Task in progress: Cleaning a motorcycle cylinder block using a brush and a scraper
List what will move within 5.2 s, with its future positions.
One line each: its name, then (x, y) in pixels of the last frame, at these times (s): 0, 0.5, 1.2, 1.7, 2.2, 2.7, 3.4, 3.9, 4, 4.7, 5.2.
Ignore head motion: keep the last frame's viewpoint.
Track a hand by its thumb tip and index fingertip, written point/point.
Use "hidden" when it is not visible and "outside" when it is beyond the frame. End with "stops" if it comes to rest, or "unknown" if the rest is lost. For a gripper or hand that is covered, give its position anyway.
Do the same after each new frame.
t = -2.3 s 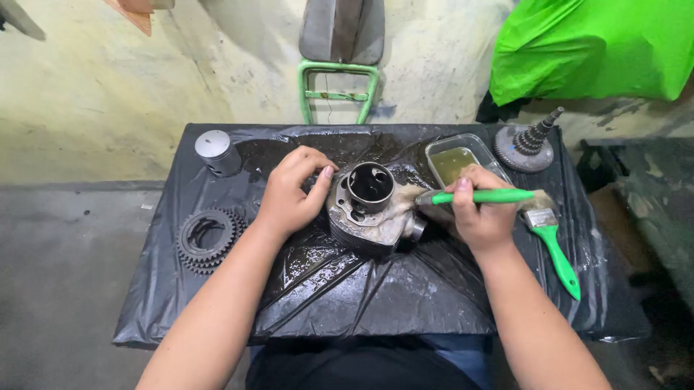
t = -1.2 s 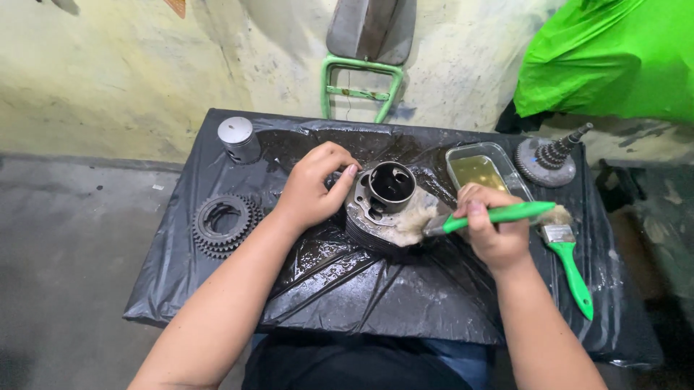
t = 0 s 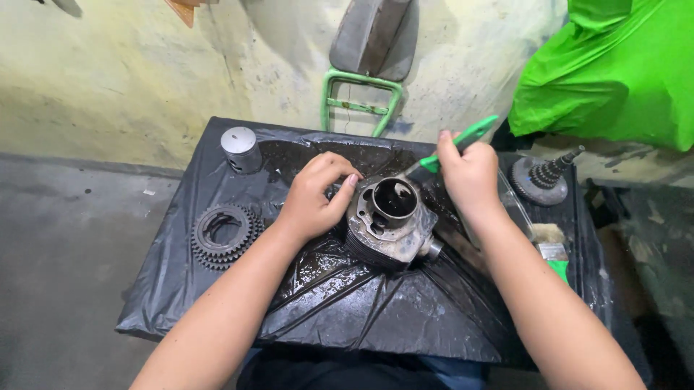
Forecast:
green-handled paintbrush: (445, 152) (434, 147) (452, 162) (450, 160) (452, 160) (450, 160) (450, 162) (457, 162) (449, 157) (454, 163) (460, 166)
right hand: (448, 138)/(441, 156) (434, 129)/(442, 156) (445, 145)/(454, 170) (449, 141)/(456, 167) (450, 144)/(447, 161) (443, 151)/(439, 166) (448, 149)/(445, 170) (453, 144)/(440, 157) (450, 145)/(439, 153) (451, 146)/(439, 162) (454, 146)/(444, 165)

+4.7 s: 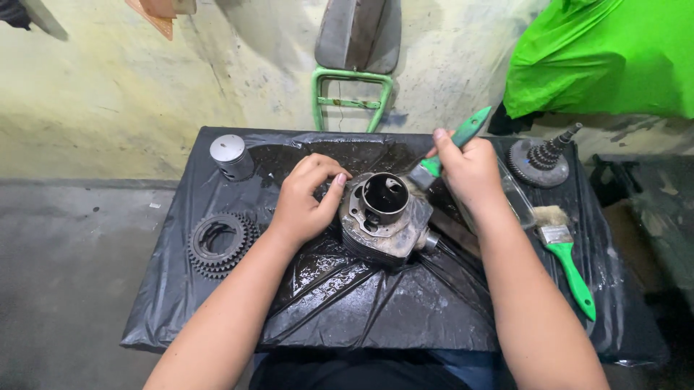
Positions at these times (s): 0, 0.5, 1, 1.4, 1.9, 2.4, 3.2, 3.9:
green-handled paintbrush: (446, 152) (453, 154) (454, 155) (451, 155) (452, 153) (454, 155) (355, 186) (468, 186)
left hand: (343, 174)/(349, 178) (344, 175)/(350, 179) (344, 175)/(350, 179) (345, 176)/(350, 180) (346, 176)/(350, 180) (343, 176)/(349, 177) (304, 158)/(321, 148) (316, 163)/(326, 160)
right hand: (441, 135)/(430, 152) (445, 134)/(436, 154) (447, 137)/(439, 156) (444, 136)/(433, 154) (443, 134)/(434, 154) (445, 134)/(435, 154) (343, 186)/(345, 192) (457, 174)/(452, 192)

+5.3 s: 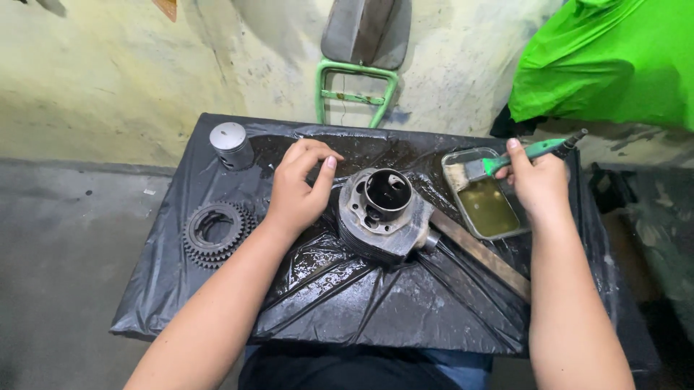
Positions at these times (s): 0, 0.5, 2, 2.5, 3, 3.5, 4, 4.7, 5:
flat brown scraper: (483, 256) (483, 256) (483, 256) (483, 256) (483, 256) (481, 255) (464, 235) (420, 210) (413, 220)
left hand: (331, 160)/(339, 161) (337, 164)/(343, 164) (340, 166)/(347, 169) stops
right hand: (512, 141)/(500, 171) (517, 146)/(531, 153) (529, 151)/(528, 153) (524, 162)/(540, 174) (492, 252)/(502, 248) (502, 285)/(508, 254) (494, 220)/(485, 229) (429, 183)/(433, 173) (421, 189)/(431, 185)

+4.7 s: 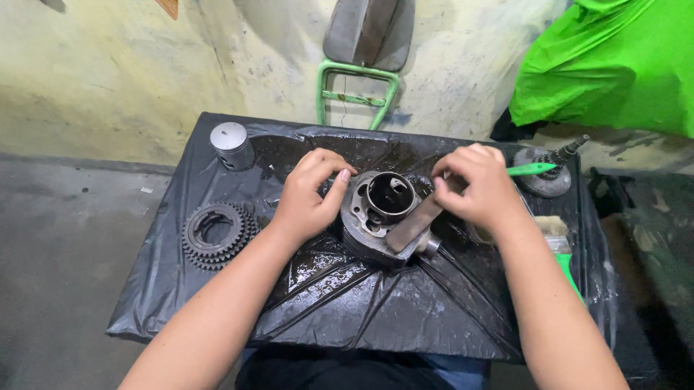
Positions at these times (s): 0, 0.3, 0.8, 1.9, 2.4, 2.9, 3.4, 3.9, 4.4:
flat brown scraper: (425, 213) (415, 223) (417, 224) (430, 209) (486, 175) (443, 150) (444, 155) (435, 232) (477, 187)
left hand: (346, 170)/(352, 174) (345, 168)/(352, 172) (346, 169)/(351, 173) (342, 165)/(349, 168) (318, 136)/(328, 134) (294, 90)/(311, 94) (298, 84)/(311, 83) (346, 137)/(359, 143) (319, 147)/(332, 153)
right hand: (431, 185)/(435, 176) (424, 192)/(434, 187) (424, 194)/(436, 189) (438, 182)/(449, 182) (495, 149)/(503, 175) (468, 171)/(460, 152) (465, 173)/(462, 164) (450, 215)/(468, 225) (493, 172)/(497, 175)

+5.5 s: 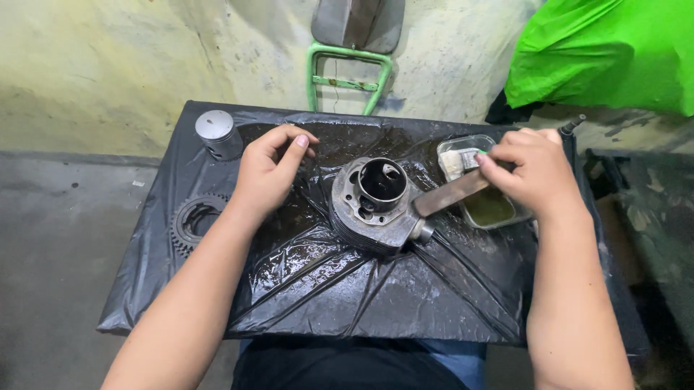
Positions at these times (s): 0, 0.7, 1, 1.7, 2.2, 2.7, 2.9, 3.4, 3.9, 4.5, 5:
flat brown scraper: (470, 185) (481, 172) (483, 183) (482, 188) (488, 182) (463, 162) (482, 156) (412, 215) (404, 217) stops
left hand: (304, 138)/(315, 145) (307, 141)/(316, 147) (306, 141)/(316, 148) (309, 142)/(318, 148) (310, 143)/(319, 148) (308, 144)/(318, 150) (309, 146)/(319, 150) (314, 147)/(324, 152) (320, 149)/(328, 156) (323, 153)/(331, 157) (326, 154)/(334, 159)
right hand: (478, 160)/(489, 171) (502, 144)/(514, 166) (500, 152)/(512, 166) (513, 149)/(529, 164) (522, 142)/(534, 161) (502, 133)/(512, 159) (521, 129)/(527, 158) (422, 174)/(437, 178) (414, 178)/(425, 179) (411, 175)/(423, 176) (420, 170)/(437, 177)

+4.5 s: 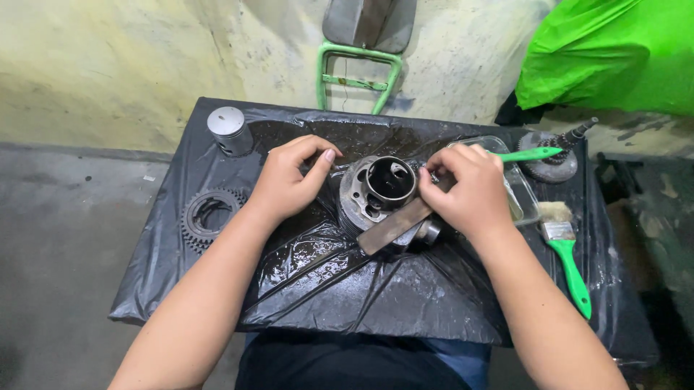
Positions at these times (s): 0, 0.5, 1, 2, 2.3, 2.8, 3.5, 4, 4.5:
flat brown scraper: (408, 217) (409, 213) (418, 210) (433, 223) (448, 199) (444, 204) (439, 206) (436, 209) (434, 214)
left hand: (332, 149)/(340, 154) (334, 150)/(342, 155) (336, 151)/(344, 156) (337, 156)/(343, 162) (338, 156)/(346, 161) (343, 160)/(350, 164) stops
right hand: (419, 173)/(431, 174) (428, 169)/(445, 176) (433, 165)/(451, 176) (430, 170)/(449, 177) (453, 149)/(467, 159) (445, 157)/(460, 166) (442, 158)/(456, 167) (438, 160)/(455, 169) (434, 162)/(452, 171)

